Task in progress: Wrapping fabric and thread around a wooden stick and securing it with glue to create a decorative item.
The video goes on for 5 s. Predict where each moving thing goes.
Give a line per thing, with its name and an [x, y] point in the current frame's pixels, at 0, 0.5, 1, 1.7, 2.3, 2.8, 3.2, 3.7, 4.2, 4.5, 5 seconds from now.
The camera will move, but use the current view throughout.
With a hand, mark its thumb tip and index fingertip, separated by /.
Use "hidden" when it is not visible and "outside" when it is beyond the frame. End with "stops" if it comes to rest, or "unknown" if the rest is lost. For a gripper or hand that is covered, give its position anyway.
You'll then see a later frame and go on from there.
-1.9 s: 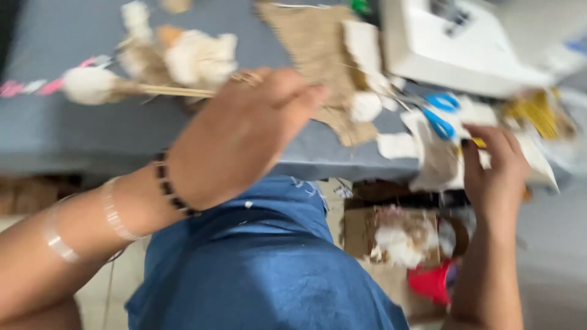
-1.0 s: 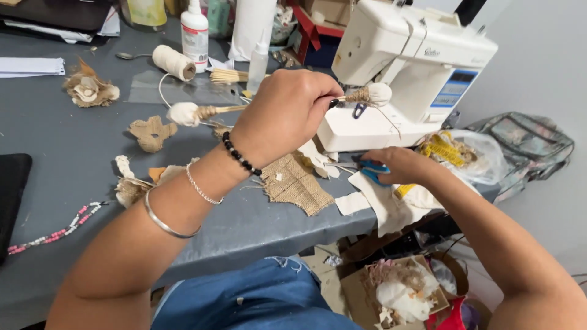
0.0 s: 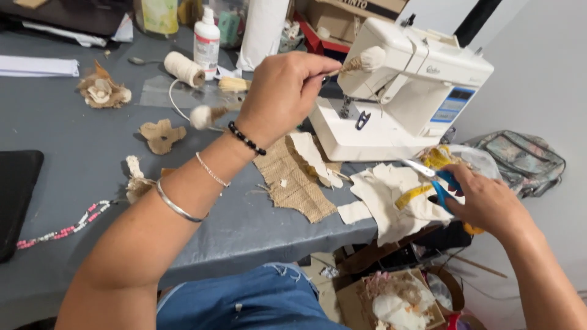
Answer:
wooden sticks with white fabric buds: [284, 89] [310, 114] [305, 141] [304, 141] [271, 92] [241, 118] [233, 127] [227, 142] [222, 145] [215, 143] [211, 138]
blue-handled scissors: [435, 178] [398, 124] [386, 118] [382, 121] [329, 167] [327, 169] stops
left hand: [321, 73]/[342, 65] [332, 97]/[345, 84] [340, 108]/[349, 94] [342, 111]/[348, 97] [332, 88]/[334, 89] [308, 111]/[301, 115] [305, 126]/[292, 130] [292, 133]/[283, 148] [292, 135]/[282, 147] [291, 142]/[292, 140] [289, 149]/[277, 148]
right hand: [446, 197]/[447, 176] [396, 143]/[420, 111] [395, 134]/[400, 106] [380, 134]/[392, 110] [351, 186]/[338, 171] [336, 163]/[330, 161] [327, 127]/[317, 116] [311, 138]/[311, 126] [302, 149]/[312, 132] [304, 146]/[308, 130] [301, 152]/[308, 138]

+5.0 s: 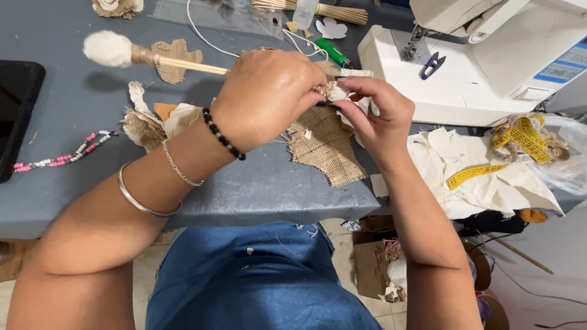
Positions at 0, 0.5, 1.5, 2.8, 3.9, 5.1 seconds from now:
wooden sticks with white fabric buds: [218, 71] [209, 111] [241, 150] [227, 152] stops
blue-handled scissors: [365, 129] [365, 129] [365, 129] [366, 131] [342, 206] [353, 208]
left hand: [319, 95]/[303, 93] [276, 145]/[268, 189] [260, 190]/[265, 191] [256, 191]/[264, 188] [257, 195]/[262, 189] [268, 197]/[265, 195]
right hand: [334, 102]/[346, 83] [304, 175]/[306, 164] [282, 200]/[282, 191] [367, 111]/[354, 108] [307, 209]/[299, 200] [314, 198]/[305, 192]

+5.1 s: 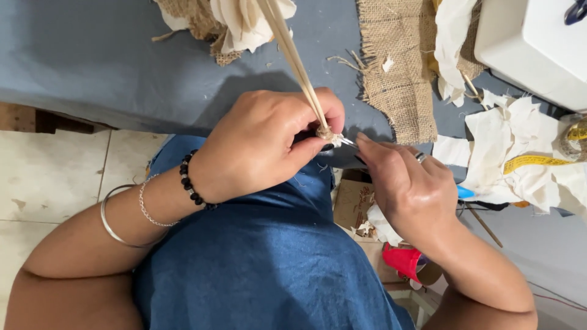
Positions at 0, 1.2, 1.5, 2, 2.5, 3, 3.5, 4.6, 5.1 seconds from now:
blue-handled scissors: [404, 167] [439, 174] [405, 179] [403, 168] [410, 173] [405, 185] [394, 179] [395, 184] [401, 182]
left hand: [328, 137]/[329, 134] [324, 134]/[328, 130] [325, 137]/[326, 134] [323, 135]/[322, 135] [314, 130]/[322, 132] [323, 139]/[320, 139] [315, 136]/[317, 136] [321, 134]/[321, 130] [321, 133]/[318, 129]
right hand: [373, 148]/[366, 139] [394, 160]/[399, 153] [362, 149]/[372, 142] [361, 158]/[351, 143] [353, 157]/[346, 142] [369, 154]/[368, 149] [361, 153]/[349, 145] [360, 156]/[349, 146] [360, 157]/[360, 150]

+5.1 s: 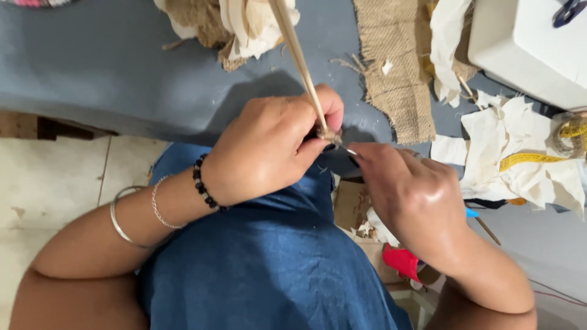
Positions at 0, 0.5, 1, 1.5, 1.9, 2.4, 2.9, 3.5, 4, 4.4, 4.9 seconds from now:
wooden sticks with white fabric buds: [298, 57] [301, 60] [308, 60] [299, 58] [294, 58] [309, 56] [293, 59] [215, 39] [147, 18] outside [165, 8]
blue-handled scissors: [404, 180] [401, 182] [396, 180] [405, 185] [402, 178] [420, 197] [403, 187] [396, 147] [389, 109] stops
clear glue bottle with green and blue label: hidden hidden hidden hidden hidden hidden hidden hidden outside outside [524, 129]
left hand: [325, 135]/[323, 130] [328, 137]/[326, 128] [320, 133]/[326, 129] [328, 135]/[325, 133] [324, 134]/[323, 130] [324, 132]/[324, 130] [323, 135]/[324, 132] [322, 145]/[325, 137] [314, 121]/[311, 110] [315, 103]/[304, 90] [311, 119]/[295, 104]
right hand: [363, 157]/[363, 150] [363, 151]/[356, 147] [352, 148]/[350, 146] [364, 151]/[368, 151] [355, 155]/[345, 140] [375, 161]/[379, 155] [358, 153]/[358, 146] [410, 117]/[422, 130] outside outside [548, 179]/outside

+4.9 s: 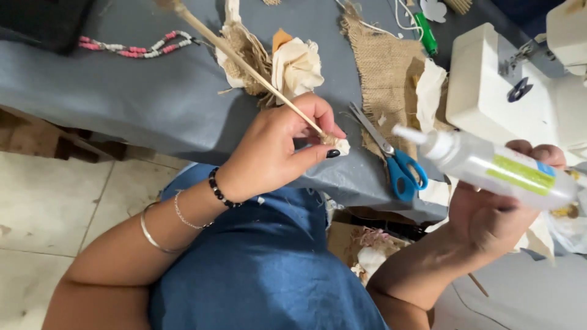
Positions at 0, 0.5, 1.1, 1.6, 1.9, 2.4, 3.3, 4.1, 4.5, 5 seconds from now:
wooden sticks with white fabric buds: [240, 62] [252, 55] [276, 79] [274, 74] [260, 68] [259, 62] [246, 56] stops
clear glue bottle with green and blue label: [495, 169] [500, 161] [465, 147] [468, 143] [502, 93] [503, 80] [512, 70] [506, 70] stops
right hand: [515, 207]/[544, 158] outside/[555, 128] [557, 178]/[502, 115] [551, 173]/[502, 112] outside/[525, 40] outside/[503, 31] outside/[515, 34] outside/[513, 31] outside/[505, 33] outside/[502, 37]

